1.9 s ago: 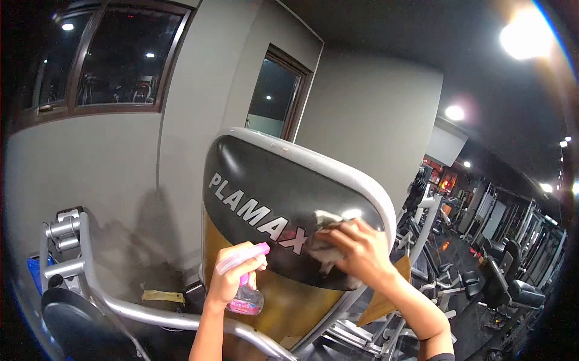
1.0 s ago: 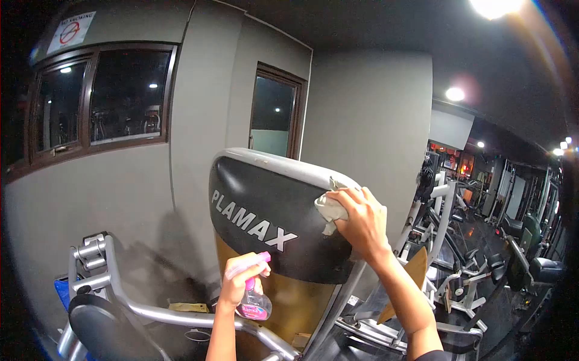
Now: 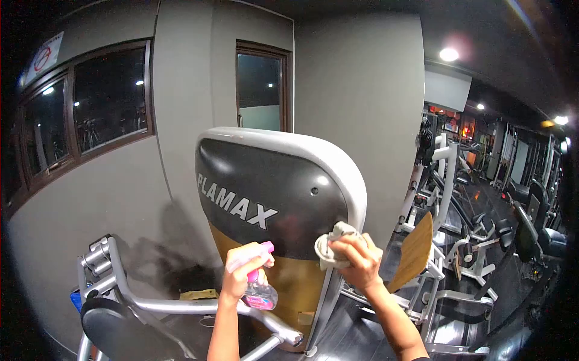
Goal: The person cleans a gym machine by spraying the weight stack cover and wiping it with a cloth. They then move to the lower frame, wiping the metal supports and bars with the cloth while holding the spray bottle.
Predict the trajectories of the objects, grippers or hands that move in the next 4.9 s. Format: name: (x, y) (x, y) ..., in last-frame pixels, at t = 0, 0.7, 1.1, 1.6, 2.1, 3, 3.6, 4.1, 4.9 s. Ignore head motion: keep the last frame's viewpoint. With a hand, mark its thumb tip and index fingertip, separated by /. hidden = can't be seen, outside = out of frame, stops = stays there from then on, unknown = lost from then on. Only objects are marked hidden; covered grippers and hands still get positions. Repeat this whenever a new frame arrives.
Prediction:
clear spray bottle with pink trigger: (258, 284) (254, 284) (230, 279) (212, 279) (206, 278) (188, 281) (191, 286) (194, 290) (213, 293)
beige cleaning cloth: (332, 247) (313, 253) (293, 233) (280, 223) (268, 211) (232, 227) (234, 248) (239, 245) (266, 241)
left hand: (264, 253)/(269, 257) (259, 250)/(264, 255) (235, 244)/(243, 248) (216, 247)/(226, 248) (210, 249)/(220, 254) (191, 255)/(200, 259) unknown
right hand: (340, 251)/(334, 240) (323, 256)/(313, 246) (307, 244)/(290, 225) (292, 228)/(275, 208) (280, 215)/(263, 194) (245, 230)/(225, 216) (237, 252)/(225, 243) (250, 251)/(234, 240) (278, 246)/(263, 233)

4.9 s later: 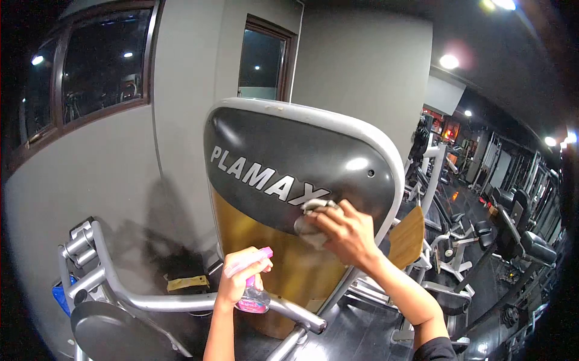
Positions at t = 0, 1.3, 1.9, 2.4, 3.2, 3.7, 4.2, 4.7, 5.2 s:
clear spray bottle with pink trigger: (252, 289) (321, 312) (352, 316) (349, 319) (329, 314) (297, 313) (285, 315) (276, 316) (269, 317)
beige cleaning cloth: (313, 225) (374, 234) (385, 233) (351, 278) (338, 274) (321, 281) (309, 272) (289, 266) (282, 263)
left hand: (265, 257)/(269, 261) (333, 274)/(332, 276) (359, 283)/(357, 283) (348, 289)/(348, 289) (324, 285)/(325, 289) (295, 285)/(296, 288) (283, 289)/(286, 290) (274, 289)/(277, 292) (267, 290)/(269, 291)
right hand: (325, 230)/(312, 216) (375, 240)/(375, 228) (387, 237)/(390, 225) (355, 278)/(351, 271) (342, 273)/(340, 264) (324, 281)/(321, 272) (312, 274)/(306, 264) (297, 268)/(286, 258) (292, 263)/(278, 252)

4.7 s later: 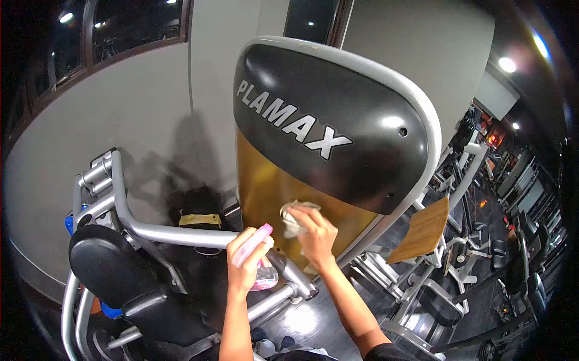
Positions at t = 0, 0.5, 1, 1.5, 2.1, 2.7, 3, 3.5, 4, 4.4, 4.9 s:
clear spray bottle with pink trigger: (261, 267) (253, 266) (258, 270) (287, 281) (301, 289) (307, 292) (307, 291) (300, 306) (300, 305) (302, 309) (337, 329)
beige cleaning cloth: (294, 218) (286, 212) (310, 226) (320, 243) (339, 247) (342, 253) (352, 244) (330, 266) (315, 274) (340, 296) (371, 321)
left hand: (267, 237)/(270, 241) (260, 236)/(262, 238) (267, 239)/(270, 240) (301, 253)/(302, 255) (317, 260)/(319, 263) (324, 262)/(325, 267) (320, 260)/(322, 264) (305, 278)/(307, 280) (305, 284)/(305, 285) (303, 287)/(305, 286) (348, 309)/(346, 312)
right hand: (302, 222)/(292, 207) (297, 215)/(284, 199) (314, 229)/(307, 214) (325, 244)/(317, 231) (344, 248)/(339, 237) (349, 256)/(346, 244) (353, 247)/(356, 236) (333, 266)/(333, 256) (317, 276)/(316, 267) (345, 286)/(349, 278) (381, 310)/(375, 306)

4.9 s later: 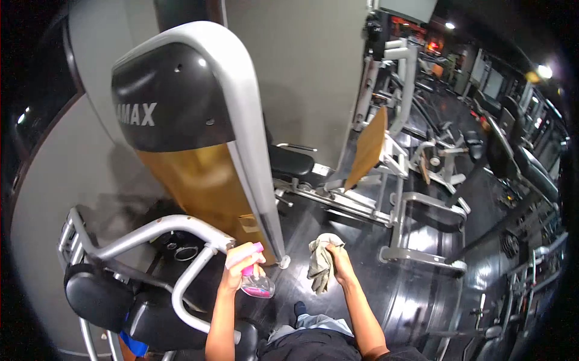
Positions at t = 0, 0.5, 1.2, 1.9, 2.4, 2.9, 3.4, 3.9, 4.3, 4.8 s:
clear spray bottle with pink trigger: (254, 277) (318, 299) (377, 250) (399, 187) (392, 161) (389, 151) (389, 150) (390, 163) (387, 171) (384, 175)
beige cleaning cloth: (322, 259) (373, 304) (406, 267) (424, 201) (414, 167) (402, 160) (400, 154) (386, 142) (386, 144) (387, 152)
left hand: (255, 253)/(259, 256) (329, 276)/(330, 277) (390, 228)/(390, 229) (402, 170)/(402, 171) (395, 149)/(394, 151) (391, 145)/(387, 146) (388, 142)/(386, 146) (381, 150)/(380, 152) (375, 156)/(369, 156) (371, 161)/(369, 162)
right hand: (327, 243)/(320, 241) (386, 287)/(376, 284) (420, 257)/(413, 251) (429, 193)/(425, 189) (416, 161)/(412, 158) (401, 156)/(396, 153) (398, 149)/(394, 148) (385, 139)/(383, 136) (384, 144)/(383, 138) (386, 153)/(383, 145)

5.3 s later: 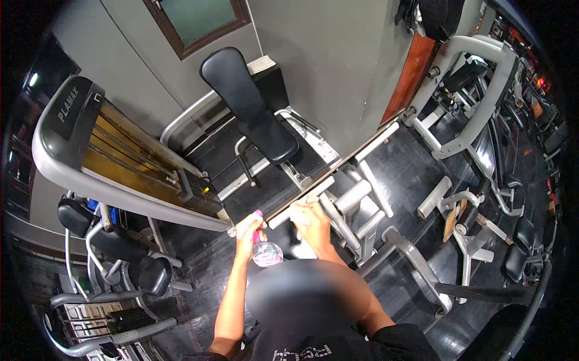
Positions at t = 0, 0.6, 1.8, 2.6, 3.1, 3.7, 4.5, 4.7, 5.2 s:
clear spray bottle with pink trigger: (265, 246) (261, 247) (261, 249) (279, 237) (286, 235) (312, 208) (326, 197) (326, 195) (335, 190)
beige cleaning cloth: (301, 217) (286, 226) (296, 223) (309, 202) (332, 187) (337, 189) (349, 178) (367, 162) (350, 176)
left hand: (257, 217)/(262, 219) (252, 219)/(257, 220) (249, 219)/(255, 225) (276, 207)/(280, 210) (286, 203)/(289, 205) (316, 180)/(318, 184) (333, 169)/(335, 173) (334, 168)/(335, 171) (335, 159)/(336, 163)
right hand: (297, 216)/(298, 204) (291, 229)/(283, 217) (301, 203)/(299, 202) (319, 187)/(323, 183) (338, 172)/(342, 168) (346, 166)/(348, 164) (351, 163)/(357, 163) (370, 148)/(375, 147) (354, 159)/(361, 160)

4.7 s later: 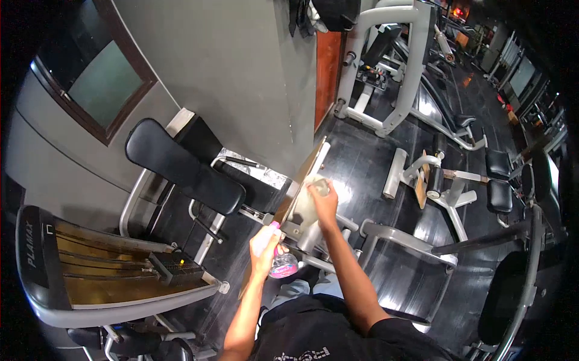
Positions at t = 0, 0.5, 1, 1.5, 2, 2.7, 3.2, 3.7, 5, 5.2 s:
clear spray bottle with pink trigger: (281, 257) (287, 248) (296, 230) (303, 213) (304, 209) (304, 207) (303, 209) (304, 208) (302, 254) (301, 256)
beige cleaning cloth: (309, 199) (298, 220) (314, 199) (324, 157) (322, 168) (332, 154) (325, 160) (321, 178) (305, 203) (307, 201)
left hand: (277, 229)/(281, 230) (275, 219)/(278, 220) (287, 202)/(286, 200) (294, 189)/(294, 190) (300, 191)/(300, 196) (296, 189)/(298, 193) (297, 189)/(298, 192) (297, 187)/(297, 191) (287, 235)/(290, 236) (286, 238)/(287, 239)
right hand: (307, 185)/(313, 180) (296, 203)/(303, 199) (307, 179)/(312, 174) (321, 154)/(329, 152) (317, 160)/(321, 157) (329, 152)/(334, 145) (325, 168)/(324, 158) (317, 179)/(320, 168) (298, 211)/(303, 200) (300, 205)/(303, 197)

